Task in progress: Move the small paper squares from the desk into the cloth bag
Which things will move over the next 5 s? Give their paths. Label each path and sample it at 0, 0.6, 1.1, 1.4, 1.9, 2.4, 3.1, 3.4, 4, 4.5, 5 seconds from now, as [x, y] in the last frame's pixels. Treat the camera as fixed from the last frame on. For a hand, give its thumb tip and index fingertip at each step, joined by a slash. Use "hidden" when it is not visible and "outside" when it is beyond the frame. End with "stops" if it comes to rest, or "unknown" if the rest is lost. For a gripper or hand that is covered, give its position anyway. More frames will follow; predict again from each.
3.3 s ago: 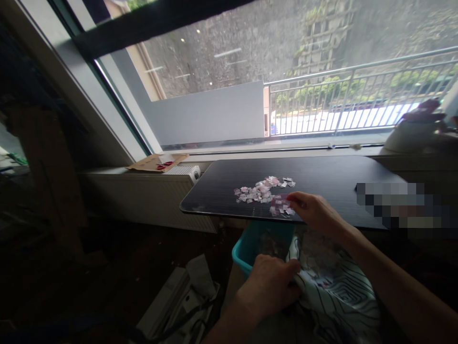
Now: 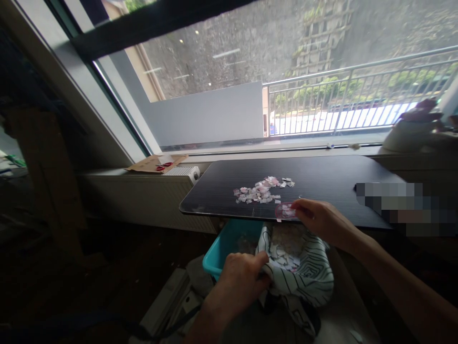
pink transparent protractor: [287, 210] [288, 202] [285, 204] [283, 201] [287, 206] [297, 206] [296, 208] [293, 212] [291, 200] [291, 201] [301, 200]
patterned cloth bag: [298, 267] [305, 271] [305, 272] [306, 271] [312, 270] [342, 290] [342, 287] [341, 285] [335, 284] stops
teal plastic basin: [233, 248] [239, 249] [239, 249] [241, 249] [244, 247] [262, 246] [263, 245] [264, 244] [260, 246] stops
left hand: [267, 276]/[266, 269] [273, 284]/[272, 276] [273, 284]/[272, 276] [274, 284]/[273, 276] [282, 283]/[279, 275] [304, 290]/[297, 279] [306, 289]/[297, 275] [306, 288]/[298, 275] [298, 288]/[293, 277] [299, 292]/[293, 279] [299, 292]/[293, 280]
right hand: [299, 210]/[292, 210] [298, 205]/[294, 203] [295, 204]/[290, 203] [292, 200]/[288, 199] [299, 207]/[293, 205] [307, 209]/[301, 206] [307, 211]/[301, 208] [305, 214]/[298, 211] [300, 202]/[295, 200] [300, 202]/[296, 200] [310, 202]/[305, 199]

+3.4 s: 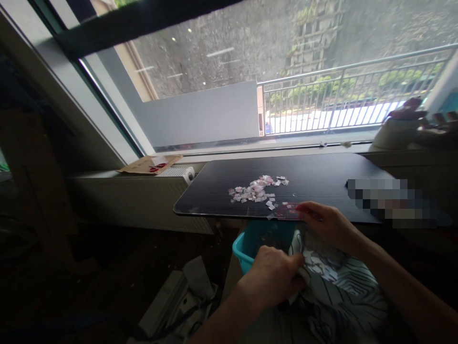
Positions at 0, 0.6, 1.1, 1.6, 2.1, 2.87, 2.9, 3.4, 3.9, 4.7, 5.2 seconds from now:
pink transparent protractor: [290, 210] [288, 199] [288, 200] [298, 199] [304, 208] [309, 203] [310, 204] [312, 198] [308, 199] [312, 195] [304, 204]
patterned cloth bag: [336, 278] [331, 277] [331, 278] [331, 277] [329, 275] [322, 271] stops
teal plastic basin: [263, 243] [260, 245] [259, 246] [259, 246] [259, 246] [253, 244] stops
small batch of paper squares: [286, 210] [283, 205] [282, 204] [289, 205] [293, 214] [300, 215] [301, 217] hidden hidden hidden hidden
left hand: [304, 282]/[296, 270] [297, 283]/[291, 273] [298, 287]/[291, 275] [298, 287]/[291, 276] [295, 287]/[291, 276] [289, 278]/[285, 271] [288, 277]/[285, 271] [287, 278]/[286, 270] stops
right hand: [301, 212]/[295, 209] [296, 201]/[292, 199] [297, 200]/[292, 198] [306, 200]/[301, 197] [314, 208]/[310, 207] [319, 205]/[315, 205] [320, 206]/[316, 206] [323, 201]/[317, 198] [318, 201]/[313, 199] [324, 196]/[321, 188] [309, 200]/[304, 197]

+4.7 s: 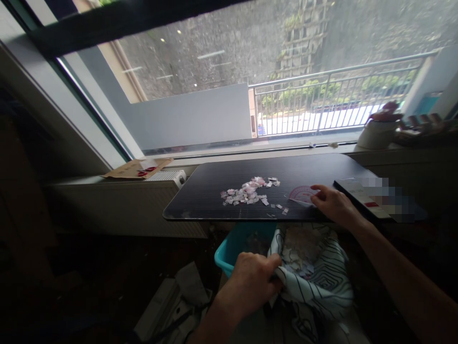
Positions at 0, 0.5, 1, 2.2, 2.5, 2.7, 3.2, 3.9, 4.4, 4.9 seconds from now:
pink transparent protractor: [301, 195] [293, 204] hidden hidden hidden hidden hidden hidden hidden [296, 197]
right hand: [312, 196]/[310, 188] [298, 201]/[293, 198] [286, 209]/[287, 213] [281, 206]/[280, 208] [281, 202]/[280, 206] [284, 202]/[280, 204] [281, 203]/[281, 208] [278, 194]/[281, 203] [282, 197]/[283, 201] [300, 203]/[305, 198]

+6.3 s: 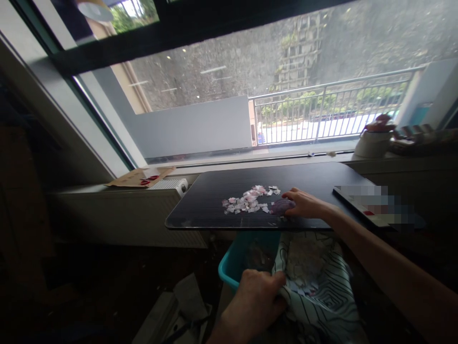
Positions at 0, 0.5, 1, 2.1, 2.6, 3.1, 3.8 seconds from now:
pink transparent protractor: [281, 206] [305, 205] [298, 212] [299, 221] [288, 218] [288, 219] [302, 219]
patterned cloth bag: [313, 279] [317, 279] [342, 286] [343, 288] [342, 286] [341, 286] [343, 277]
teal plastic basin: [248, 259] [248, 256] [266, 253] [267, 253] [266, 252] stops
left hand: [283, 302]/[280, 291] [284, 295]/[282, 288] [309, 290]/[301, 281] stops
right hand: [287, 211]/[281, 200] [309, 206]/[306, 205] [305, 216]/[299, 213] [308, 221]/[303, 219] [295, 215]/[289, 215] [294, 214]/[289, 214] [309, 217]/[305, 218]

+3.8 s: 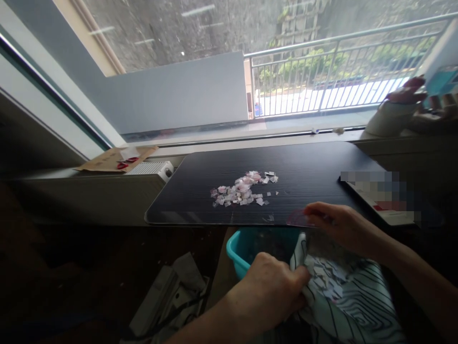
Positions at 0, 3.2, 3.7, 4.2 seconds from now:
pink transparent protractor: [301, 218] [296, 215] [296, 208] [295, 200]
patterned cloth bag: [345, 290] hidden hidden [321, 256]
right hand: [310, 217]/[305, 216] [300, 214]/[296, 212] unknown

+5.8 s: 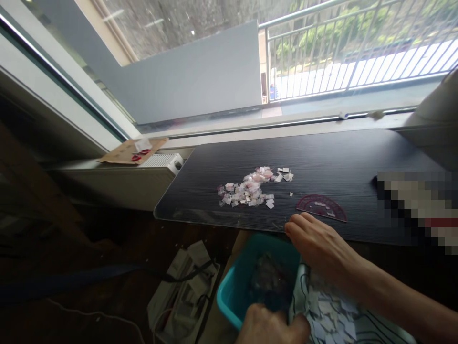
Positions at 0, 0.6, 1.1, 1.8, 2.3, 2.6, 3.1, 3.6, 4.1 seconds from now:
pink transparent protractor: [322, 207] [322, 207] [316, 201] [315, 203] [318, 199] [326, 204] stops
patterned cloth bag: hidden [335, 306] [320, 295] [318, 292] [323, 287] [325, 286] [321, 285] [323, 285] [311, 286]
teal plastic basin: hidden [260, 279] [240, 268] [238, 279] [244, 265] [245, 262] [244, 260] [246, 260] [232, 262]
right hand: [297, 231]/[294, 244] [277, 256]/[276, 263] [311, 206]/[315, 193] [322, 206]/[314, 189] [326, 203]/[321, 184] [363, 188]/[351, 171] [419, 185]/[396, 178] [444, 199]/[418, 193] [363, 206]/[356, 192]

